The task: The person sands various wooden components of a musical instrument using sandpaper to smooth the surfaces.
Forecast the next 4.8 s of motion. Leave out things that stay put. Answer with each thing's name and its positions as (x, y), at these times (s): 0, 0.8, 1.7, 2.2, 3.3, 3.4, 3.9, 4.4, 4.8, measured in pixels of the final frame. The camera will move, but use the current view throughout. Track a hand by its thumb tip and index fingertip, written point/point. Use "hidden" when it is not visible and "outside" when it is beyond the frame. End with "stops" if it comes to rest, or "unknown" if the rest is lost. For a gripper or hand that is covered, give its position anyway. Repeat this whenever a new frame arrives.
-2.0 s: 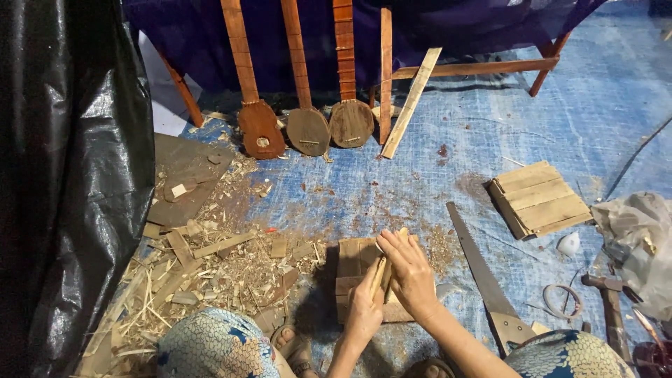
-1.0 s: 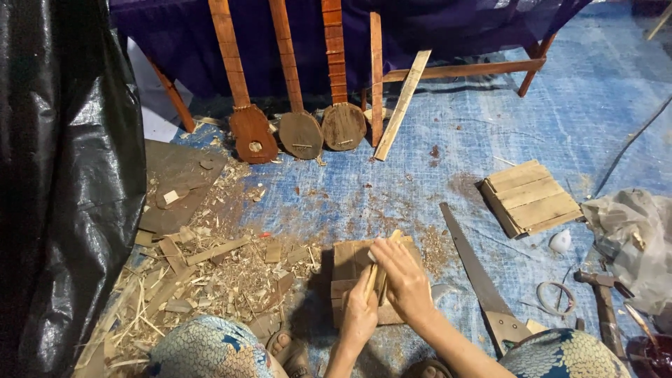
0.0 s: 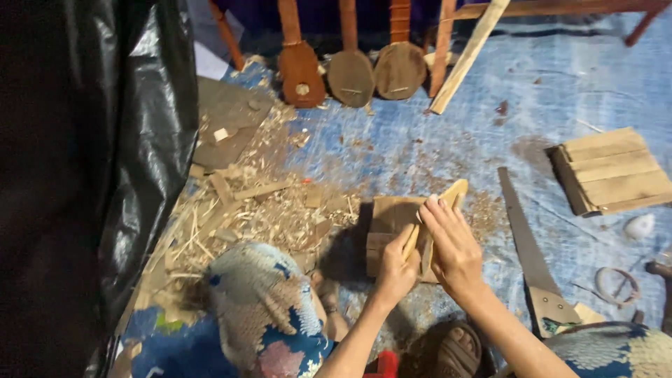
oval wooden soundboard with braces: (424, 231) (407, 237) (395, 239) (399, 241) (401, 248) (411, 243) (419, 245) (419, 253) (414, 236)
small piece of sandpaper: (426, 206) (413, 191) (406, 193) (402, 194) (409, 188) (443, 183) (473, 196) (464, 201) (438, 193)
left hand: (414, 252)/(418, 226) (407, 256)/(405, 229) (393, 255)/(397, 228) (402, 256)/(405, 234) (401, 255)/(396, 226) (391, 251)/(376, 224) (392, 252)/(389, 231) (399, 272)/(399, 268) (399, 263)/(405, 244)
right hand: (442, 233)/(419, 207) (416, 216)/(408, 194) (405, 226)/(390, 208) (412, 217)/(397, 195) (422, 210)/(409, 189) (450, 204)/(443, 177) (478, 211)/(471, 196) (472, 210)/(467, 192) (447, 209)/(439, 191)

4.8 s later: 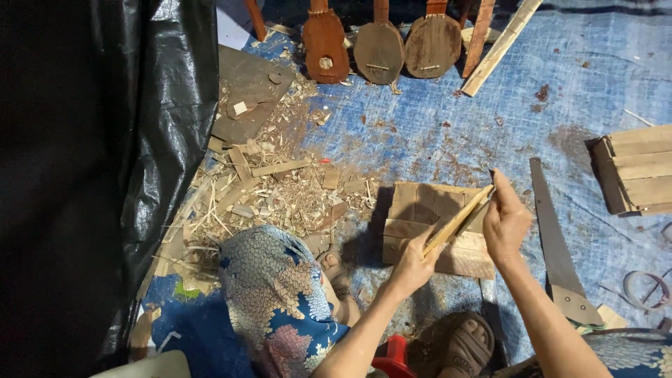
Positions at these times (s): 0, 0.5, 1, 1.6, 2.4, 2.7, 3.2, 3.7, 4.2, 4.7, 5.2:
oval wooden soundboard with braces: (459, 220) (458, 225) (453, 225) (455, 220) (454, 217) (455, 218) (448, 222) (440, 222) (448, 221) (451, 220) (453, 219)
small piece of sandpaper: (492, 176) (484, 176) (474, 178) (484, 182) (477, 175) (470, 175) (465, 178) (452, 180) (463, 178) (468, 173) (473, 172)
left hand: (439, 247)/(448, 229) (445, 254)/(452, 230) (446, 249)/(448, 230) (441, 249)/(446, 218) (447, 247)/(455, 215) (445, 244)/(452, 214) (446, 244)/(450, 215) (439, 241)/(440, 211) (442, 245)/(450, 212) (443, 247)/(452, 218) (446, 248)/(452, 217)
right hand: (501, 195)/(494, 175) (497, 197)/(481, 178) (486, 205)/(471, 181) (492, 190)/(482, 174) (484, 188)/(474, 166) (484, 188)/(470, 165) (475, 194)/(465, 170) (468, 202)/(449, 176) (477, 202)/(461, 177) (480, 196)/(470, 168) (481, 196)/(473, 168)

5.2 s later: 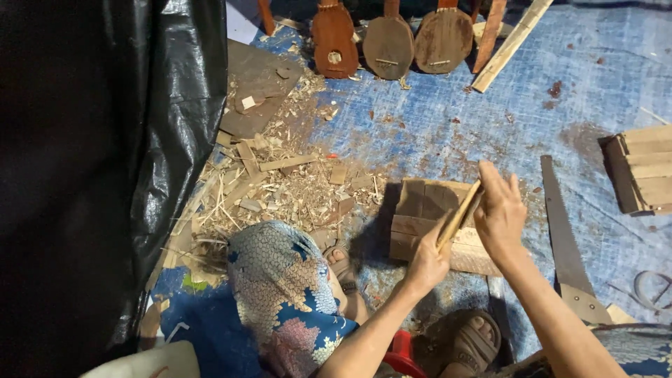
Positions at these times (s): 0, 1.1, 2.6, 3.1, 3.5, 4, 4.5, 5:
small piece of sandpaper: (481, 168) (517, 170) (482, 174) (467, 169) (478, 167) (474, 171) (460, 176) (471, 167)
left hand: (452, 245)/(459, 213) (437, 238)/(438, 222) (444, 238)/(452, 210) (447, 236)/(450, 203) (449, 243)/(457, 213) (453, 242)/(457, 210) (447, 234)/(452, 199) (451, 237)/(461, 207)
right hand: (488, 192)/(481, 164) (518, 184)/(514, 164) (495, 195)/(484, 164) (481, 190)/(466, 166) (485, 190)/(475, 166) (488, 195)/(475, 167) (475, 202)/(457, 178) (480, 188)/(470, 171)

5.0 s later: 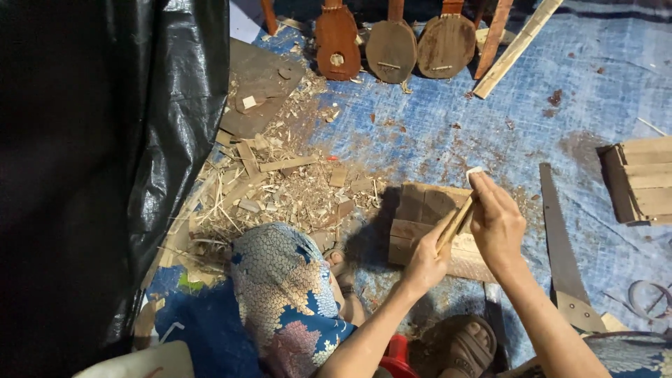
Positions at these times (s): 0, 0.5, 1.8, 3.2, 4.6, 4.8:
small piece of sandpaper: (474, 173) (478, 178) (472, 176) (469, 176) (464, 189) (465, 185)
left hand: (451, 242)/(462, 212) (450, 244)/(461, 212) (449, 244)/(455, 209) (447, 243)/(458, 209) (445, 239)/(452, 207) (445, 243)/(448, 199)

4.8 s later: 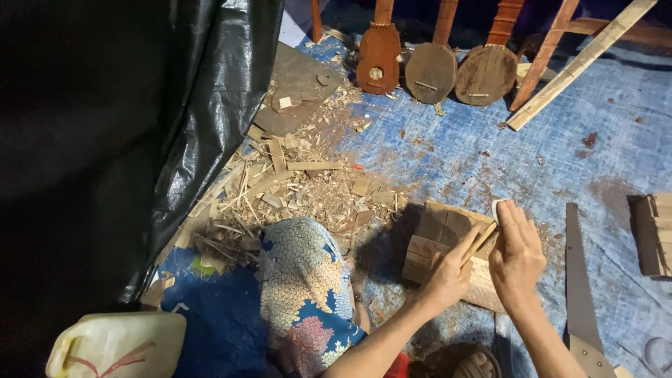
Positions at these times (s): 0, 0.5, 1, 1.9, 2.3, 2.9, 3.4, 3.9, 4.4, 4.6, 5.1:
oval wooden soundboard with braces: (479, 243) (485, 242) (491, 241) (479, 242) (492, 236) (478, 241) (489, 234) (491, 238) (488, 239) (479, 243) (477, 241)
small piece of sandpaper: (498, 208) (504, 206) (508, 203) (499, 208) (511, 198) (497, 208) (527, 199) (514, 197) (510, 192) (497, 202) (492, 207)
left hand: (469, 264)/(478, 220) (473, 266)/(488, 234) (473, 270)/(490, 234) (471, 261)/(486, 228) (478, 263)/(494, 234) (470, 260)/(484, 227) (471, 262)/(485, 229) (475, 265)/(492, 233) (473, 265)/(489, 234) (473, 261)/(486, 229) (468, 259)/(483, 227)
right hand: (504, 227)/(501, 202) (513, 227)/(506, 200) (518, 222)/(513, 198) (508, 233)/(498, 207) (525, 218)/(515, 193) (508, 233)/(498, 207) (538, 224)/(531, 201) (525, 220)/(518, 192) (518, 217)/(510, 194) (506, 224)/(496, 202) (503, 233)/(492, 208)

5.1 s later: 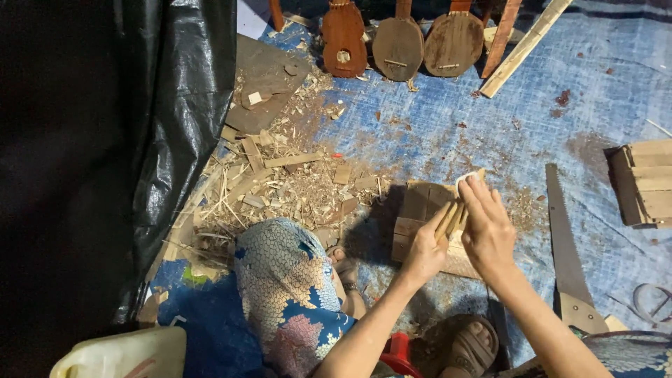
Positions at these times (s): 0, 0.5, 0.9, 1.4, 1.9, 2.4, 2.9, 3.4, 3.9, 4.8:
small piece of sandpaper: (463, 182) (471, 175) (505, 175) (472, 170) (476, 170) (476, 168) (475, 166) (474, 166) (471, 169) (478, 170)
left hand: (445, 236)/(456, 202) (447, 235)/(457, 203) (429, 229)/(430, 194) (439, 229)/(444, 207) (445, 233)/(450, 209) (448, 234)/(460, 208) stops
right hand: (476, 206)/(462, 183) (481, 203)/(464, 181) (514, 199)/(513, 171) (488, 198)/(474, 169) (486, 187)/(480, 165) (484, 191)/(481, 167) (489, 190)/(478, 168) (489, 188)/(475, 166) (485, 198)/(469, 173) (492, 192)/(479, 172)

